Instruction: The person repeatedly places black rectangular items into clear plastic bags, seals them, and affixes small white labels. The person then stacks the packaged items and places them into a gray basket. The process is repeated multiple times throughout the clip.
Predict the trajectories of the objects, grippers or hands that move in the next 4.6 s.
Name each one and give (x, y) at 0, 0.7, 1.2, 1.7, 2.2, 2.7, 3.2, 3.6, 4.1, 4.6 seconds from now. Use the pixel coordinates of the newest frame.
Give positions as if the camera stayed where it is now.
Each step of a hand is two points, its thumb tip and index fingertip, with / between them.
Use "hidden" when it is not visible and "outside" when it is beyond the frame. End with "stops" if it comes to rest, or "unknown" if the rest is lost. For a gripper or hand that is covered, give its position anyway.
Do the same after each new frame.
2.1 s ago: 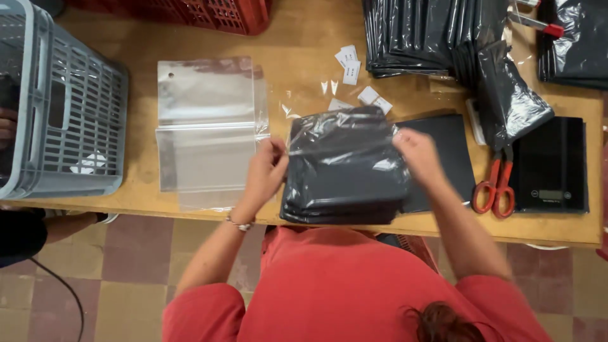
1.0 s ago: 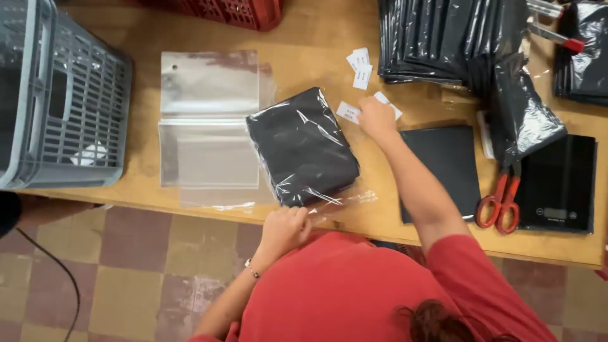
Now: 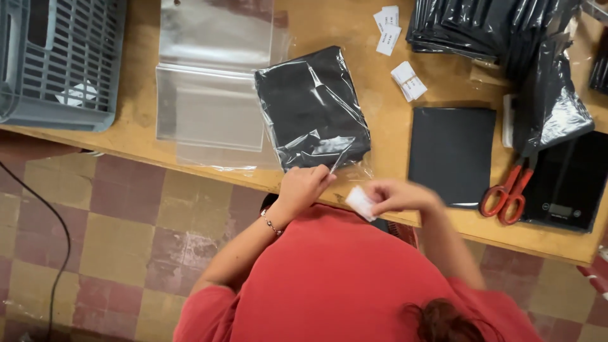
black stack in clear plastic bag: (312, 109) (325, 135) (339, 135) (333, 141) outside outside outside stops
small white label: (361, 202) (329, 139) (335, 135) (323, 155) outside (21, 47) (36, 25) stops
left hand: (332, 177)/(323, 177) (312, 185)/(290, 188) (331, 99)/(314, 84) (265, 140)/(270, 113) outside (74, 161)/(77, 159) (196, 60)/(188, 40) (192, 55)/(185, 36) (194, 31)/(185, 21) (180, 21)/(181, 16)
right hand: (368, 209)/(371, 196) (358, 194)/(358, 175) (368, 193)/(352, 186) (361, 150)/(353, 139) outside outside (199, 25)/(195, 6) (197, 21)/(197, 12) (200, 20)/(199, 15) (195, 23)/(195, 15)

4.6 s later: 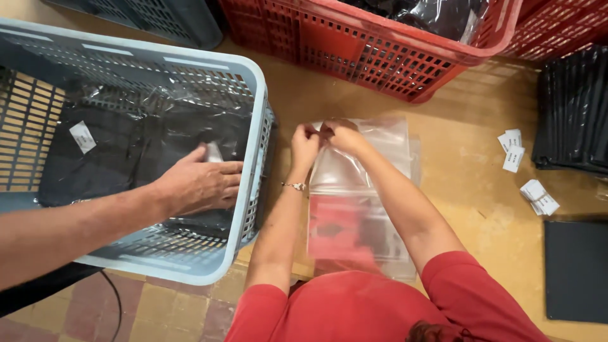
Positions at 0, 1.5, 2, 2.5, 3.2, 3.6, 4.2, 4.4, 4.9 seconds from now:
stack of folded black plastic bags: hidden hidden hidden outside outside outside (505, 266) (500, 273) (497, 270)
left hand: (314, 136)/(314, 132) (332, 163)/(327, 148) (450, 221)/(456, 211) outside outside outside (459, 285)/(443, 265) (465, 288)/(456, 273) (468, 302)/(462, 298)
right hand: (324, 136)/(321, 127) (365, 159)/(368, 135) (543, 283)/(563, 276) outside outside outside (533, 291)/(563, 269) (522, 251)/(513, 229) (502, 226)/(497, 223)

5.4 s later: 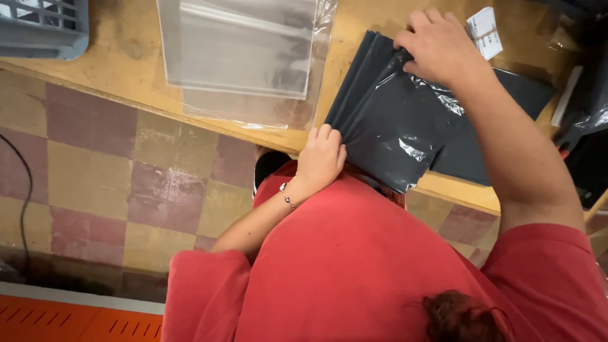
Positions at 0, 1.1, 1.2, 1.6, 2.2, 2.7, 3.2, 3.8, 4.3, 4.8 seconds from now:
stack of folded black plastic bags: (394, 114) (392, 114) (392, 116) (387, 104) (387, 96) (387, 96) (386, 103) (385, 108) (388, 116) (388, 116)
flat black plastic sheet: (494, 123) (494, 123) (494, 123) (494, 123) (490, 125) (485, 157) (385, 107) (389, 113) (392, 120) (392, 120)
clear plastic bag: hidden hidden hidden hidden hidden hidden (246, 39) (246, 39) (238, 44) (228, 46)
left hand: (342, 145)/(335, 146) (349, 151)/(327, 137) (347, 151)/(326, 139) (337, 147)/(323, 138) (438, 150)/(453, 120) (485, 149)/(485, 136) (357, 94)/(346, 79) (296, 87)/(294, 77) (254, 78)/(255, 59) (243, 59)/(242, 54)
right hand: (407, 64)/(401, 44) (399, 51)/(378, 42) (405, 54)/(389, 50) (384, 45)/(374, 28) (480, 148)/(513, 160) (472, 161)/(483, 158) (397, 143)/(418, 137) (412, 121)/(430, 116) (294, 90)/(299, 69) (276, 51)/(280, 49)

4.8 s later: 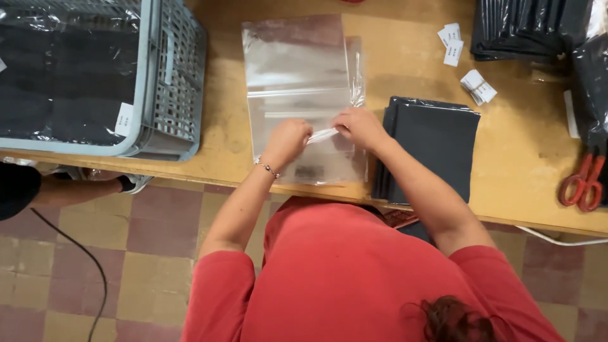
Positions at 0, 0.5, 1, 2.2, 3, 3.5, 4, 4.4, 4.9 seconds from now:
clear plastic bag: (304, 131) (287, 58) (400, 54) (546, 103) (528, 100) (483, 85) (473, 118) (483, 78) (523, 65)
left hand: (310, 140)/(309, 137) (254, 3)/outside (394, 71)/(397, 67) (546, 84)/(554, 81) (502, 89)/(496, 90) (434, 64)/(438, 59) (462, 79)/(454, 81) (456, 82)/(447, 92) (457, 84)/(447, 87)
right hand: (334, 130)/(336, 128) (305, 139)/(305, 110) (408, 76)/(404, 59) (529, 94)/(561, 87) (543, 74)/(552, 79) (520, 77)/(529, 78) (468, 84)/(477, 79) (512, 65)/(518, 69) (545, 62)/(563, 61)

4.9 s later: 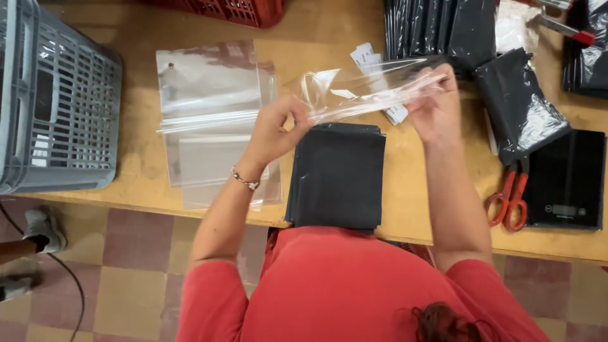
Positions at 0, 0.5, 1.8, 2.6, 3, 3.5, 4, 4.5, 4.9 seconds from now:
stack of folded black plastic bags: (336, 177) (336, 177) (336, 174) (338, 174) (333, 175) (340, 180) (379, 184) (328, 111) (325, 127)
flat black plastic sheet: (339, 178) (339, 178) (338, 175) (339, 175) (334, 175) (343, 170) (380, 185) (328, 111) (325, 127)
clear plastic bag: (366, 93) (337, 98) (345, 101) (347, 110) (337, 129) (339, 145) (374, 138) (330, 115) (330, 138)
left hand: (308, 113)/(297, 116) (294, 114)/(295, 112) (304, 126)/(295, 121) (294, 142)/(293, 143) (290, 171)/(291, 166) (288, 153)/(284, 150) (265, 123)/(258, 116) (301, 184)/(308, 171) (312, 205)/(308, 207)
right hand: (415, 84)/(432, 82) (369, 120)/(369, 120) (375, 141)/(387, 138) (381, 148)/(383, 143) (376, 177)/(375, 173) (386, 158)/(380, 161) (521, 109)/(518, 130) (402, 129)/(405, 136) (368, 52)/(369, 55)

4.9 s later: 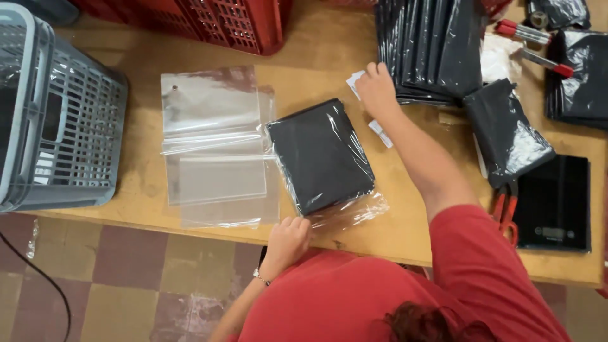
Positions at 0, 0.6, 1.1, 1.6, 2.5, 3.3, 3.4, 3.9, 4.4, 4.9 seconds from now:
stack of folded black plastic bags: (320, 157) (320, 157) (320, 157) (320, 157) (320, 157) (320, 157) (320, 157) (320, 157) (324, 161) (179, 84)
flat black plastic sheet: (320, 157) (320, 157) (320, 157) (320, 157) (320, 157) (320, 157) (320, 157) (320, 157) (324, 161) (180, 82)
clear plastic bag: (325, 165) (325, 164) (324, 165) (322, 164) (324, 160) (325, 163) (322, 166) (325, 176) (332, 171) (200, 83)
small white label: hidden hidden hidden (379, 138) (417, 169) (343, 225) (329, 184) (322, 148) (323, 140) (206, 62)
few small white labels: hidden hidden hidden (383, 136) (416, 187) (423, 184) (423, 184) (423, 184) (423, 184) hidden
left hand: (308, 232)/(303, 234) (316, 219)/(320, 226) (318, 222)/(318, 232) (338, 223)/(330, 220) (407, 164)/(405, 161) (335, 225)/(336, 222) (334, 227)/(336, 223) (310, 248)/(297, 241) (311, 193)/(312, 192) (22, 274)/(27, 269)
right hand: (362, 87)/(362, 89) (369, 92)/(365, 83) (372, 92)/(368, 89) (391, 134)/(397, 133) (419, 194)/(418, 196) (339, 222)/(344, 225) (334, 198)/(337, 187) (393, 217)/(387, 215) (363, 165)/(356, 170) (230, 146)/(220, 139)

